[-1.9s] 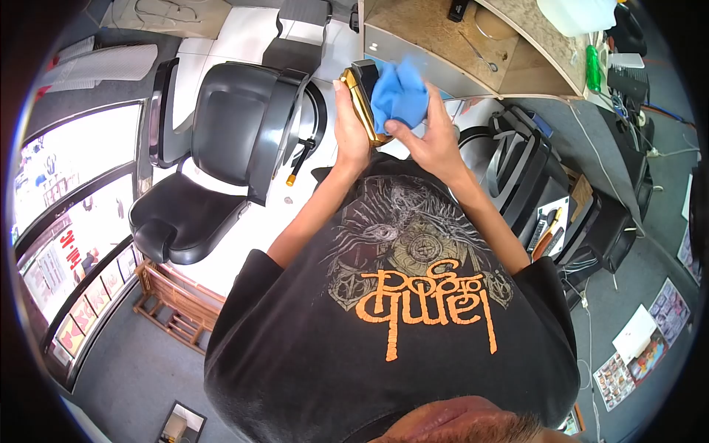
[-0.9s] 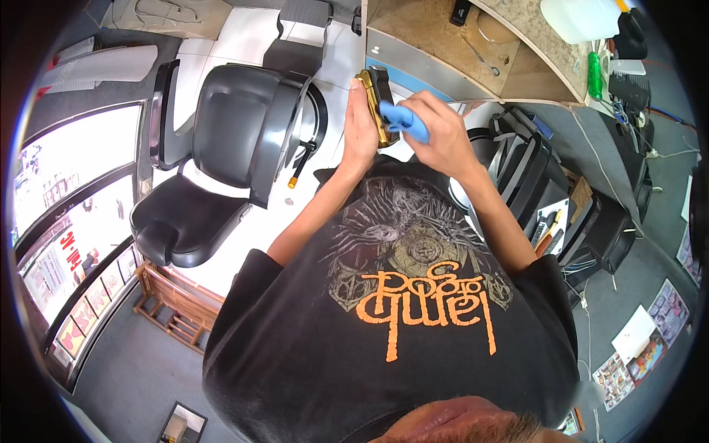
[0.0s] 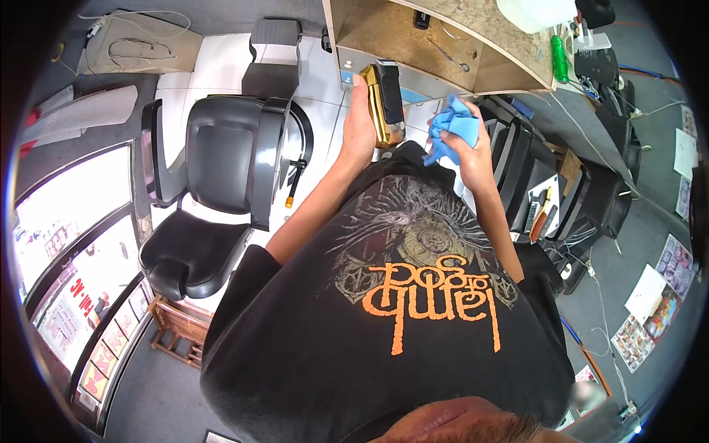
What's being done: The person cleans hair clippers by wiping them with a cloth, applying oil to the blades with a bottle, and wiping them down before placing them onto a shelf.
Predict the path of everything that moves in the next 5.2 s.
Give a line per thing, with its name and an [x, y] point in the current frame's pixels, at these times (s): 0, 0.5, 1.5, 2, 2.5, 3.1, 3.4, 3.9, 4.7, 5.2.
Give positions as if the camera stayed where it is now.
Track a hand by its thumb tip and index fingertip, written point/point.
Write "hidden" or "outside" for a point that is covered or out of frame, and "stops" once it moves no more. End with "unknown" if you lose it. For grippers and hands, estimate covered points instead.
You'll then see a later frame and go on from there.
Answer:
gold and black electric shaver: [384, 104] [423, 107] [434, 104] [433, 97] [434, 102] [442, 113] [418, 106] [416, 109] [428, 126] [426, 121]
blue cloth: [452, 130] [461, 120] [473, 136] [473, 129] [480, 116] [479, 102] [469, 125] [468, 134] [475, 127] [489, 112]
left hand: [352, 79]/[395, 92] [410, 86]/[408, 83] [416, 82]/[434, 94] [414, 75]/[431, 82] [410, 78]/[440, 87] [417, 79]/[449, 92] [392, 84]/[418, 89] [396, 103]/[402, 89] [410, 94]/[437, 100] [394, 97]/[434, 106]
right hand: [443, 134]/[443, 108] [447, 119]/[451, 105] [473, 132]/[462, 124] [471, 131]/[469, 118] [480, 111]/[472, 98] [473, 107]/[472, 92] [459, 138]/[461, 122] [460, 149]/[455, 127] [470, 131]/[474, 111] [483, 106]/[487, 98]

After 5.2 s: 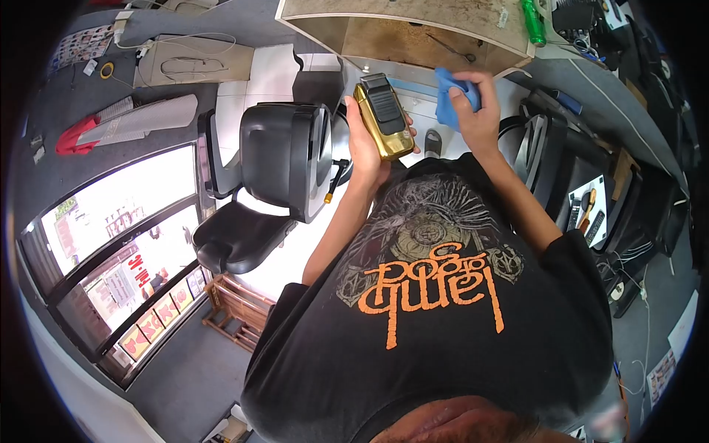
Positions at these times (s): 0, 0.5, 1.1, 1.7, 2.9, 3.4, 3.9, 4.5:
gold and black electric shaver: [384, 116] [407, 125] [397, 114] [392, 119] [372, 86] [389, 117] [390, 120] hidden
blue cloth: [454, 96] [431, 100] [443, 99] [428, 96] [391, 115] [450, 70] [425, 82] [374, 128]
left hand: [344, 100]/[396, 100] [378, 96]/[422, 110] [362, 85]/[414, 94] [369, 96]/[396, 86] [352, 96]/[389, 89] [346, 96]/[397, 97] [350, 95]/[394, 100] [361, 104]/[392, 111]
right hand: [445, 92]/[450, 83] [421, 93]/[430, 86] [437, 87]/[441, 78] [431, 99]/[429, 88] [388, 117]/[377, 86] [476, 49]/[444, 36] [440, 61]/[416, 58] [373, 121]/[364, 88]

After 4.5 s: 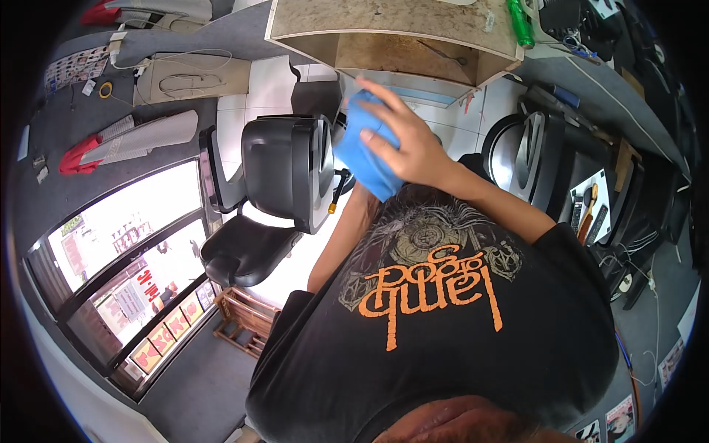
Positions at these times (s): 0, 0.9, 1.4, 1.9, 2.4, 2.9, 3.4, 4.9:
gold and black electric shaver: hidden hidden [375, 143] [383, 141] [392, 139] [366, 107] [372, 132] [374, 115]
blue cloth: [367, 145] [375, 148] [383, 107] [380, 140] [406, 93] [387, 150] [442, 94] [413, 124]
left hand: [355, 119]/[386, 123] [356, 117]/[373, 102] [340, 122]/[374, 108] [395, 138]/[389, 121] [367, 122]/[392, 117] [351, 112]/[386, 121] [339, 117]/[372, 120] [399, 119]/[360, 97]
right hand: [365, 138]/[354, 106] [381, 137]/[368, 94] [402, 79]/[383, 73] [382, 116]/[391, 98] [422, 69]/[400, 85] [382, 134]/[390, 97] [453, 67]/[428, 63] [396, 114]/[383, 111]

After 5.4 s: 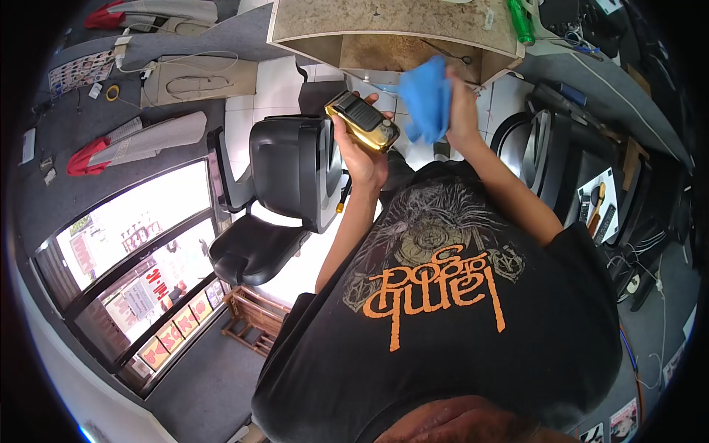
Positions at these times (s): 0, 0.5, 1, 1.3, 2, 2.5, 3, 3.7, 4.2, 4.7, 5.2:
gold and black electric shaver: [362, 121] [371, 124] [379, 127] [377, 119] [383, 116] [354, 104] [363, 122] [369, 128] [349, 114] [355, 129] [341, 133]
blue cloth: [425, 100] [386, 133] [408, 115] [418, 112] [407, 88] [382, 120] [433, 123] [442, 108] [361, 150] [382, 134] [405, 92]
left hand: [324, 119]/[358, 94] [357, 114]/[387, 102] [345, 108]/[390, 96] [351, 101]/[385, 92] [359, 101]/[388, 99] [369, 111]/[374, 101] [323, 110]/[368, 104] [347, 112]/[372, 108] [335, 112]/[348, 106] [337, 117]/[349, 111] [312, 122]/[346, 111]
right hand: [453, 66]/[429, 86] [371, 114]/[391, 91] [400, 93]/[399, 75] [434, 87]/[404, 74] [394, 121]/[404, 81] [393, 148]/[387, 107] [453, 120]/[440, 111] [458, 101]/[442, 107] [373, 168]/[361, 138] [386, 147]/[384, 130] [400, 109]/[407, 92]

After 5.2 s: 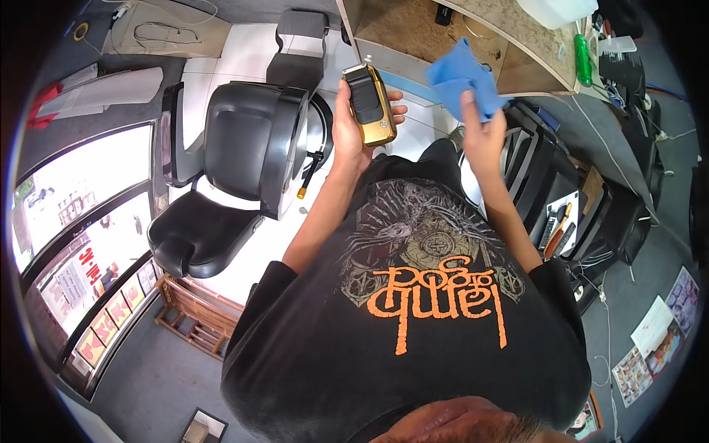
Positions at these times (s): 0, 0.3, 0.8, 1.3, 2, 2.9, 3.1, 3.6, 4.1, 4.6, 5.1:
gold and black electric shaver: [369, 105] [381, 131] [345, 112] [346, 92] [355, 116] [368, 113] [356, 88] [366, 101] [351, 99] [389, 107] [371, 104]
blue cloth: [463, 82] [385, 102] [434, 131] [357, 131] [431, 80] [402, 86] [367, 130] [415, 95] [449, 119] [414, 130] [433, 114]
left hand: [340, 82]/[380, 81] [351, 96]/[373, 90] [308, 99]/[352, 91] [323, 95]/[365, 92] [321, 92]/[367, 85] [341, 85]/[375, 94] [329, 85]/[364, 90] [339, 80]/[366, 79] [315, 83]/[354, 76] [372, 95]/[381, 85] [366, 96]/[365, 88]
right hand: [457, 98]/[460, 83] [382, 131]/[378, 89] [463, 115]/[432, 104] [365, 155]/[353, 128] [428, 87]/[419, 78] [397, 100]/[390, 72] [374, 155]/[356, 132] [407, 108]/[412, 82] [478, 110]/[453, 99] [427, 103]/[403, 97] [454, 106]/[440, 114]

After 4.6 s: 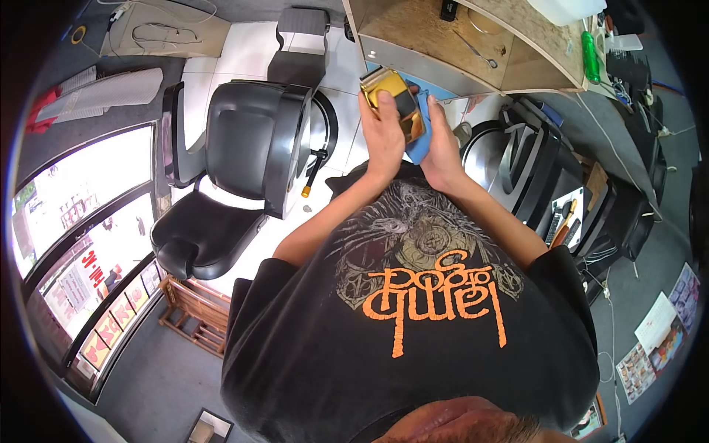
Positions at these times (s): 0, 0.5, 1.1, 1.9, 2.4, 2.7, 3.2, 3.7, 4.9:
gold and black electric shaver: [398, 104] [379, 100] [383, 108] [388, 119] [389, 125] [392, 115] [399, 118] [404, 116] [396, 117]
blue cloth: [422, 127] [442, 111] [391, 125] [455, 93] [421, 132] [438, 130] [433, 128] [439, 123] [426, 129]
left hand: [381, 91]/[388, 82] [374, 92]/[373, 84] [408, 132]/[386, 107] [411, 129]/[370, 91] [406, 139]/[392, 96] [407, 126]/[391, 89] [406, 130]/[401, 92] [406, 131]/[407, 93] [400, 132]/[401, 96]
right hand: [436, 99]/[411, 93] [463, 102]/[448, 110] [410, 129]/[398, 109] [487, 84]/[449, 69] [413, 126]/[416, 103] [425, 117]/[419, 102] [429, 111]/[421, 102] [434, 108]/[429, 98] [422, 113]/[417, 103]

